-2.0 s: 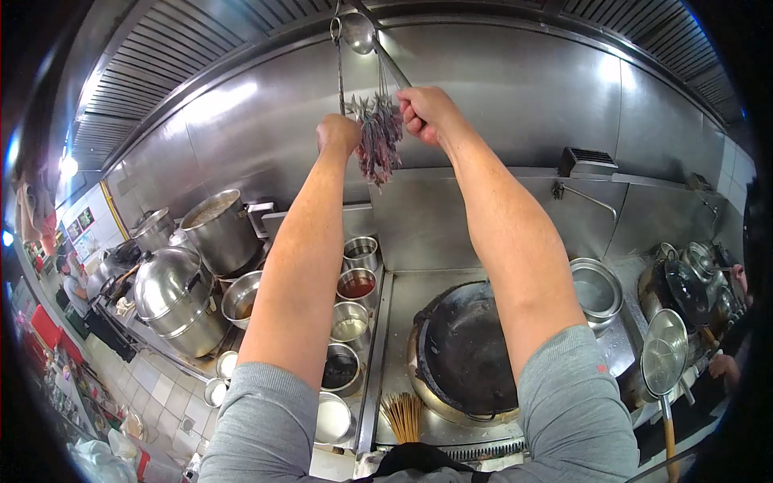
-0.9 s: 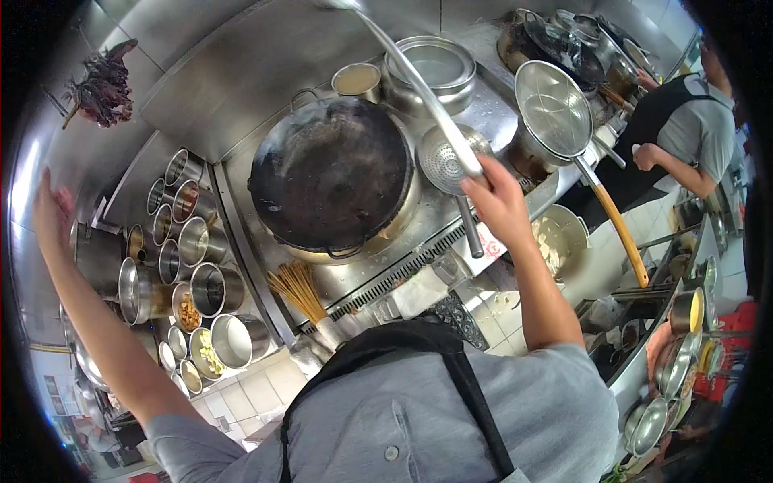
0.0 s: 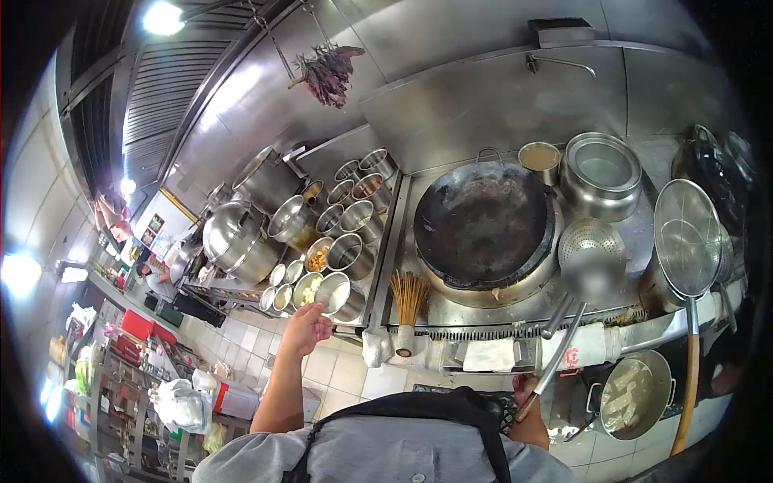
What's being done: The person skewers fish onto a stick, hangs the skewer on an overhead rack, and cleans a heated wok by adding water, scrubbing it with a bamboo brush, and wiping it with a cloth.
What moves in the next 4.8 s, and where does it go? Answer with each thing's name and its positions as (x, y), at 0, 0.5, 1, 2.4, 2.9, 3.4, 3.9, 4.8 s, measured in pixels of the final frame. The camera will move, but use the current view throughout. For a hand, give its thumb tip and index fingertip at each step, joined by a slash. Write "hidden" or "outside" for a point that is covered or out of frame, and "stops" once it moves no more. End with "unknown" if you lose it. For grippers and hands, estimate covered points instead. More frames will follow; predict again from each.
long steel ladle: (568, 336) (565, 336) (624, 191) (548, 118) (397, 46) (389, 38) (397, 40) (435, 44)
left hand: (320, 306)/(328, 305) (312, 325)/(319, 324) (331, 316)/(343, 313) (479, 220)/(475, 203) (384, 307)/(376, 293) (361, 324)/(356, 315) (359, 341)/(352, 333) (361, 336)/(356, 329)
right hand: (533, 366)/(526, 364) (540, 383)/(534, 388) (608, 242)/(610, 249) (572, 179)/(570, 171) (414, 73)/(421, 74) (398, 72)/(402, 75) (408, 78)/(412, 77) (458, 94)/(459, 90)

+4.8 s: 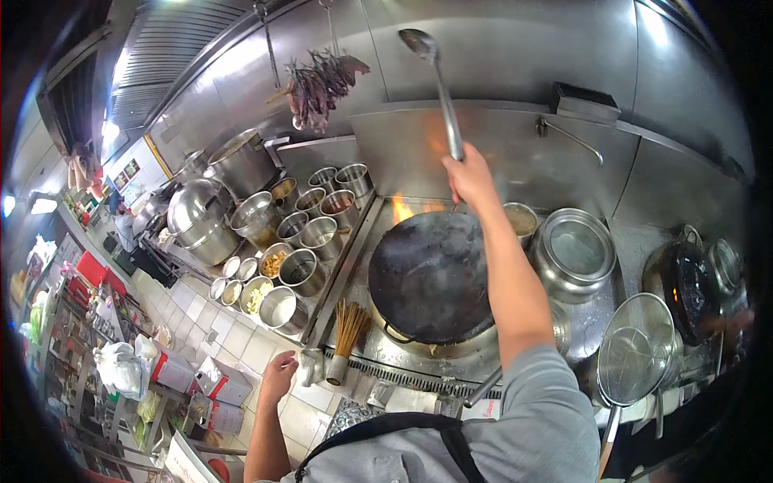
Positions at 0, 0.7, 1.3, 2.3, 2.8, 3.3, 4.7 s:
long steel ladle: (443, 97) (584, 262) (523, 282) (526, 304) (587, 277) (564, 326) (507, 333)
perforated steel skimmer: (558, 328) (558, 328) (558, 328) (558, 328) (558, 328) (561, 327) (531, 343)
left hand: (296, 364)/(293, 354) (377, 302)/(386, 294) (455, 256)/(460, 256) (454, 264)/(454, 271) (501, 381)/(493, 371) (540, 328)/(534, 330) (444, 242)/(453, 241)
right hand: (449, 162)/(452, 155) (590, 277)/(586, 276) (545, 355)/(535, 344) (545, 346)/(534, 340) (572, 306)/(573, 307) (566, 374)/(559, 368) (469, 417)/(480, 404)

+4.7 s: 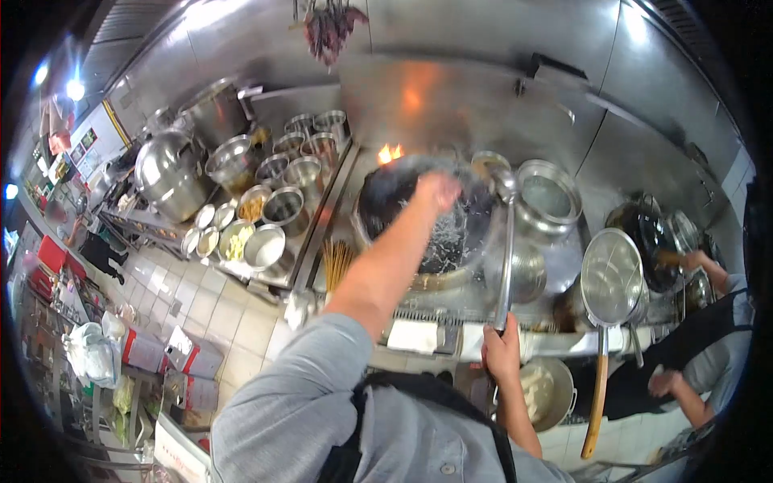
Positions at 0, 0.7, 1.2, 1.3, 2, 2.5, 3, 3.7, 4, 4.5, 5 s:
long steel ladle: (508, 248) (504, 324) stops
bamboo wok brush: (336, 266) (336, 266) (336, 266) (336, 266) (392, 227) (400, 185) (459, 187) (478, 210) (393, 193) (518, 180) (537, 235)
small wadded white cloth: (302, 309) (300, 300) (265, 329) (264, 333) (335, 294) (413, 278) (413, 277) (324, 308) (321, 311) (410, 273) (399, 279)
left hand: (441, 172)/(448, 171) (306, 303)/(293, 294) (256, 316)/(275, 313) (252, 318)/(276, 314) (329, 273)/(344, 279) (406, 263)/(409, 262) (406, 260)/(406, 264) (330, 294)/(318, 295) (322, 296)/(327, 297) (406, 255)/(413, 257) (396, 263)/(398, 262)
right hand: (488, 327)/(494, 315) (406, 368)/(411, 362) (425, 373)/(430, 377) (386, 364)/(392, 365) (422, 264)/(425, 244) (406, 207)/(413, 197) (466, 210)/(471, 203) (484, 232)/(488, 212) (394, 214)/(398, 212) (523, 208)/(531, 194) (550, 268)/(555, 254)

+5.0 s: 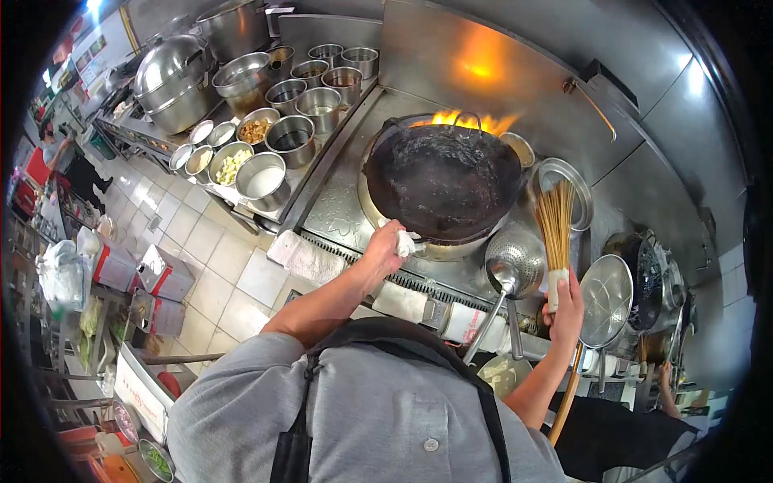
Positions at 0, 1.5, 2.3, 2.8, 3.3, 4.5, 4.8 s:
long steel ladle: (493, 312) (493, 312) (493, 312) (493, 312) (485, 330) (562, 197) (539, 196)
black wok: (442, 181) (416, 148) (445, 182) stops
bamboo wok brush: (556, 239) (525, 296) (406, 205) (324, 227) stops
small wadded white cloth: (405, 244) (362, 238) (403, 260) (244, 353) (253, 347) hidden hidden
left hand: (405, 225)/(406, 224) (361, 224)/(374, 225) (402, 234)/(409, 243) (235, 336)/(247, 341) (254, 341)/(254, 337) (239, 354)/(253, 359) (242, 337)/(256, 342)
right hand: (564, 280)/(569, 266) (523, 347)/(535, 332) (451, 256)/(445, 238) (300, 275)/(317, 250) (457, 366)/(463, 365) (553, 219)/(554, 228) (536, 222)/(536, 226)

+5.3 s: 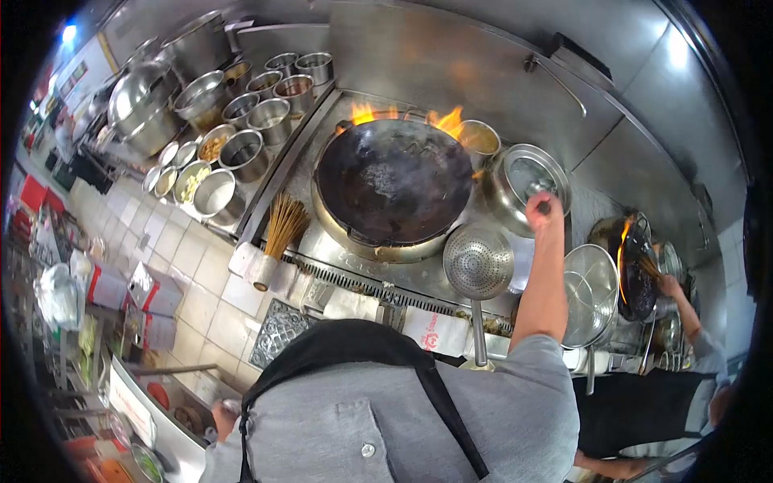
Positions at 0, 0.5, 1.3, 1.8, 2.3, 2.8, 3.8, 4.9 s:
long steel ladle: (541, 193) (538, 195) (489, 232) (543, 206) (536, 200) (508, 191) (501, 195) (501, 196)
small wadded white cloth: hidden hidden (366, 244) (349, 259) (231, 366) (236, 359) (244, 345) (238, 345)
left hand: (212, 390)/(223, 391) (214, 359)/(225, 363) (364, 225)/(370, 230) (347, 229)/(354, 244) (220, 346)/(231, 350) (226, 343)/(234, 344) (234, 330)/(241, 335) (227, 330)/(234, 337)
right hand: (543, 190)/(544, 192) (529, 204)/(531, 210) (509, 295)/(495, 284) (525, 230)/(525, 234) (548, 227)/(538, 218) (509, 234)/(502, 226) (527, 244)/(516, 233) (525, 236)/(509, 226)

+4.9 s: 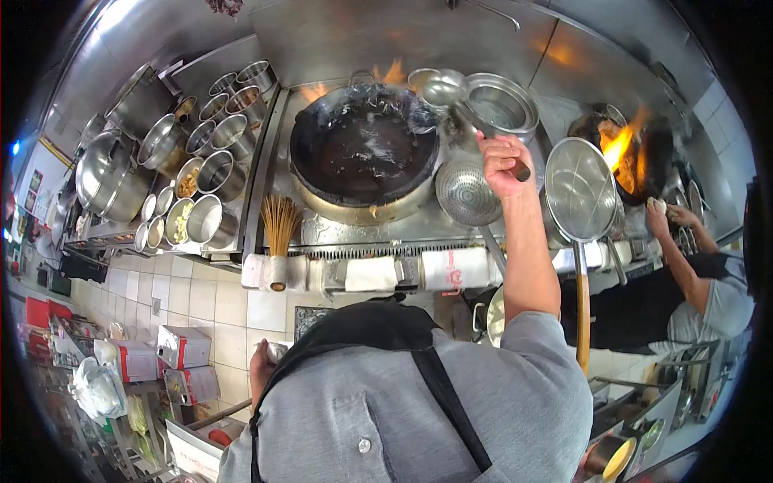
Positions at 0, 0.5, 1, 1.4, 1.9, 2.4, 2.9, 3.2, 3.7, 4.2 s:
long steel ladle: (466, 115) (457, 256) (453, 255) (453, 255) (453, 255) hidden hidden hidden hidden hidden
small wadded white cloth: (277, 353) hidden hidden hidden (252, 393) (215, 469) (212, 474) stops
left hand: (260, 342)/(270, 347) (256, 371)/(262, 375) (247, 380)/(245, 379) (264, 393)/(262, 385) (235, 389)/(239, 386) (205, 472)/outside unknown
right hand: (501, 138)/(483, 134) (438, 293)/(441, 292) (445, 290)/(445, 286) (453, 277)/(451, 277) (402, 248)/(402, 250) (275, 317)/(278, 317) (250, 344)/(253, 343) (241, 339)/(244, 338) (212, 337)/(214, 337) (135, 395)/(147, 411)

